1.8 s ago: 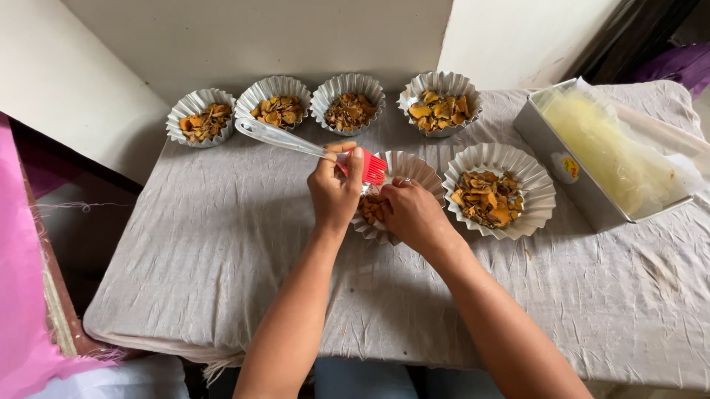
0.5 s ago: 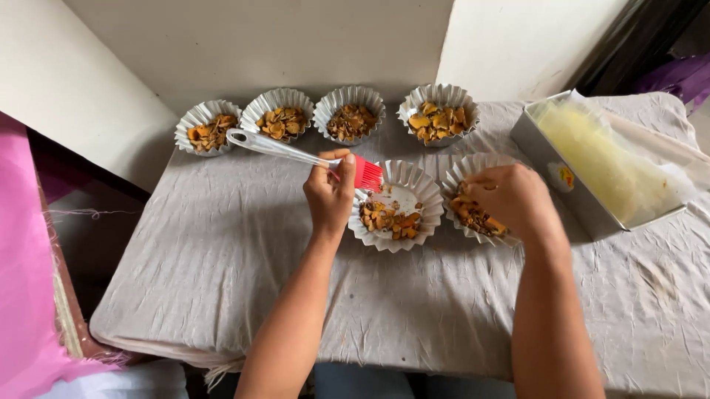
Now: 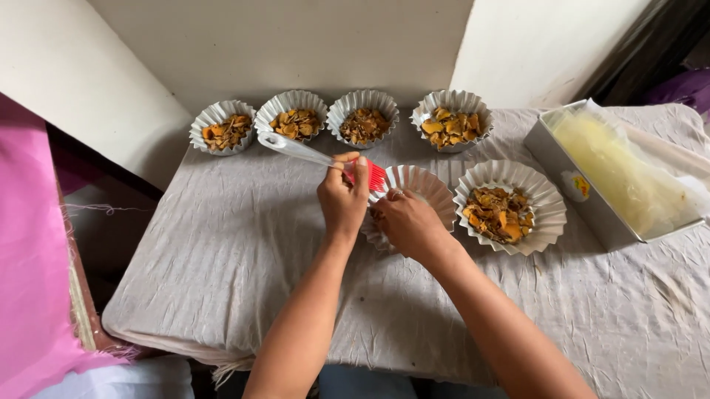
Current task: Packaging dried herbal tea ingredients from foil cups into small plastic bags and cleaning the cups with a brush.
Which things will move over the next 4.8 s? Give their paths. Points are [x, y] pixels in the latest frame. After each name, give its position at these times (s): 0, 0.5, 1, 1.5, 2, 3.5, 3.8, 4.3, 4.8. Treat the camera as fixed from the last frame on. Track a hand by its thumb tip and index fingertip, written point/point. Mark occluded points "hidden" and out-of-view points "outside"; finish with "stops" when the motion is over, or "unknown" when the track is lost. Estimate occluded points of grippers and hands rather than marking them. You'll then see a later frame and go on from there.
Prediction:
red silicone brush with clear handle: [324, 160] [326, 166] [333, 163] [388, 174] [362, 164] [352, 171] [346, 163] [342, 155] [343, 154]
left hand: [363, 161]/[359, 159] [372, 166]/[370, 162] [386, 172]/[385, 169] [419, 200]/[415, 202] [391, 184]/[386, 186] [393, 169]/[391, 163] [386, 168]/[383, 163] [374, 163]/[370, 161] [374, 163]/[371, 161]
right hand: [382, 220]/[378, 206] [412, 180]/[410, 171] [446, 169]/[447, 158] [467, 182]/[466, 175] [411, 215]/[411, 192] [428, 188]/[428, 187] [503, 194]/[519, 211] [389, 224]/[394, 189] [400, 216]/[404, 205]

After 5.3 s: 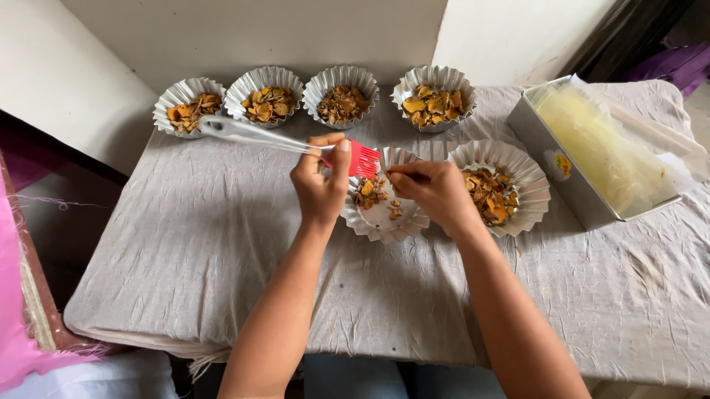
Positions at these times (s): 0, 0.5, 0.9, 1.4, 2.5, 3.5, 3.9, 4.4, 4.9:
red silicone brush with clear handle: [294, 144] [315, 148] [303, 140] [333, 134] [312, 142] [370, 165] [385, 168] [358, 159] [354, 153]
left hand: [348, 147]/[347, 143] [361, 154]/[362, 151] [349, 149]/[348, 147] [358, 161]/[350, 169] [355, 154]/[352, 150] [412, 186]/[406, 183] [406, 201]/[400, 201] [394, 177]/[388, 172] [376, 176]/[374, 176]
right hand: [393, 182]/[389, 175] [404, 168]/[399, 164] [469, 164]/[476, 164] [381, 215]/[383, 193] [390, 196]/[389, 192] [434, 174]/[435, 172] [432, 184]/[431, 175] stops

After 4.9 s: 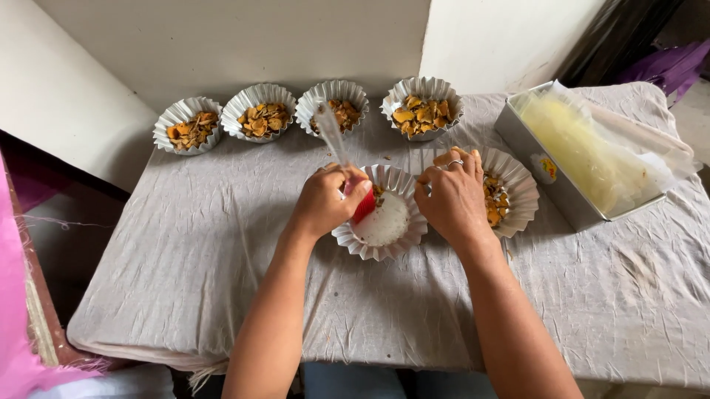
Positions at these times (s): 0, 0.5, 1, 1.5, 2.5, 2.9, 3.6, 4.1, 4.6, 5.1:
red silicone brush with clear handle: [345, 164] [290, 160] [285, 160] [291, 159] [358, 170] [367, 171] [298, 148] [293, 151] [294, 152] [280, 153]
left hand: [367, 186]/[365, 186] [333, 157]/[334, 156] [326, 155]/[325, 155] [332, 156]/[334, 159] [390, 194]/[387, 192] [389, 191]/[383, 189] [336, 162]/[335, 165] [324, 157]/[328, 162] [324, 158]/[326, 162] [328, 154]/[332, 155]
right hand: [419, 188]/[424, 184] [353, 216]/[375, 190] [358, 207]/[360, 205] [378, 177]/[379, 172] [456, 182]/[459, 178] [450, 171]/[455, 161] [375, 210]/[377, 185] [359, 214]/[365, 194] [350, 212]/[356, 210] [372, 188]/[370, 179]

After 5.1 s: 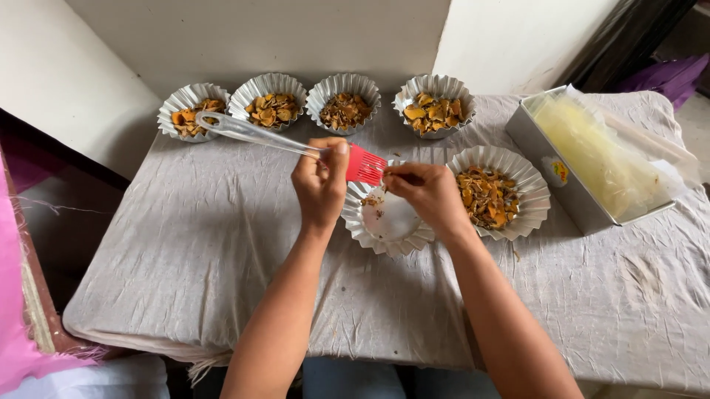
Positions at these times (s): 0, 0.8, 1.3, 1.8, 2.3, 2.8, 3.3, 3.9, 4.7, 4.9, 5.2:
red silicone brush with clear handle: [295, 145] [315, 145] [311, 145] [298, 142] [309, 144] [308, 146] [310, 144] [307, 148] [201, 104] [300, 60] [301, 103]
left hand: [344, 148]/[347, 150] [356, 155]/[357, 154] [345, 150]/[345, 153] [342, 149]/[342, 150] [350, 151]/[351, 154] [341, 151]/[342, 154] [342, 151]/[343, 155] [346, 153]/[348, 155] [229, 93]/[227, 75] [273, 78]/[280, 70] [284, 109]/[289, 103]
right hand: [385, 185]/[382, 176] [419, 188]/[416, 178] [362, 210]/[371, 201] [376, 203]/[373, 195] [452, 172]/[456, 168] [374, 224]/[383, 210] [364, 210]/[369, 209] [423, 182]/[425, 175] [434, 190]/[434, 185] [424, 192]/[426, 191] [438, 184]/[441, 184]

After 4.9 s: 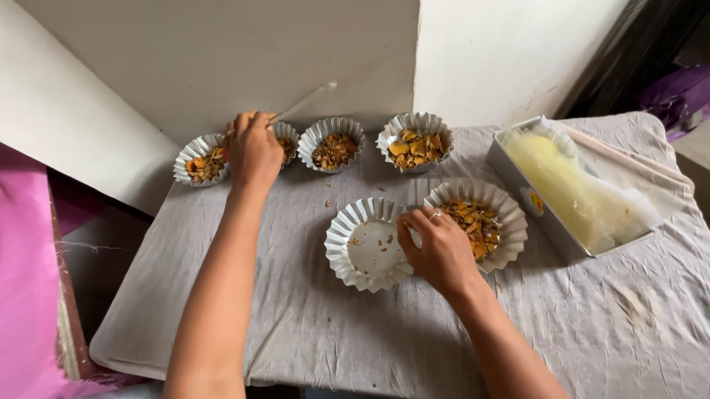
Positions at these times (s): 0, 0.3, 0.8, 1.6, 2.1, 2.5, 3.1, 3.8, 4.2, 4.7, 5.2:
red silicone brush with clear handle: [283, 114] [297, 145] stops
large fluted foil cup with dried herbs: [474, 225] [474, 225] [474, 225] [474, 225] [477, 223] [464, 228] [379, 220] stops
small clear plastic bag: hidden hidden hidden hidden hidden hidden hidden [632, 135] [453, 227] [453, 227] [453, 238]
left hand: [264, 129]/[270, 121] [284, 150]/[289, 143] [342, 217]/[337, 205] unknown
right hand: [400, 224]/[401, 224] [412, 216]/[415, 217] [391, 230]/[397, 228] [502, 287]/[495, 270] [507, 267]/[504, 252] [479, 273]/[480, 267] [570, 206]/[582, 185] outside [495, 216]/[503, 204] [424, 253]/[451, 183] [405, 272]/[434, 191]

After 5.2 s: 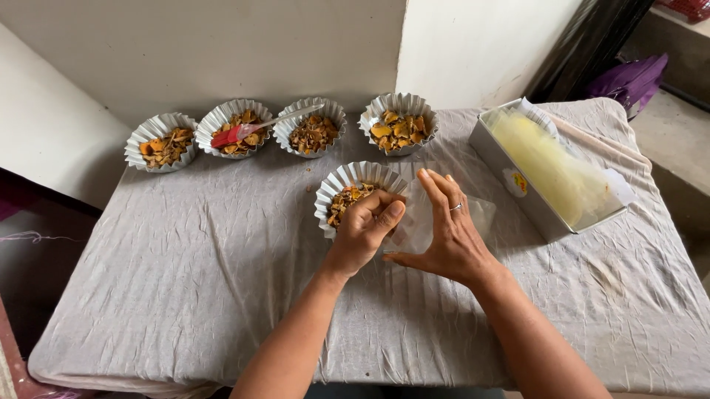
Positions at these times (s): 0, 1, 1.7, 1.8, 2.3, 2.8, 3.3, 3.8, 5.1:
large fluted foil cup with dried herbs: [361, 203] [361, 203] [361, 203] [361, 203] [370, 211] [374, 217] stops
small clear plastic bag: [439, 219] [438, 224] [428, 216] [440, 209] [428, 201] [424, 200] [444, 195] [425, 205] [422, 199]
left hand: [401, 203]/[409, 207] [405, 230]/[402, 231] [400, 213]/[402, 213] [382, 205]/[384, 200] [392, 262]/[382, 253] [372, 246]/[373, 210] [375, 220]/[377, 190] [385, 223]/[373, 191] [377, 202]/[379, 187]
right hand: [388, 257]/[419, 171] [394, 262]/[403, 186] [410, 249]/[414, 189] [422, 238]/[430, 176] [401, 236]/[424, 168] [397, 234]/[416, 168] [410, 232]/[427, 165] [394, 247]/[402, 177] [398, 235]/[427, 161]

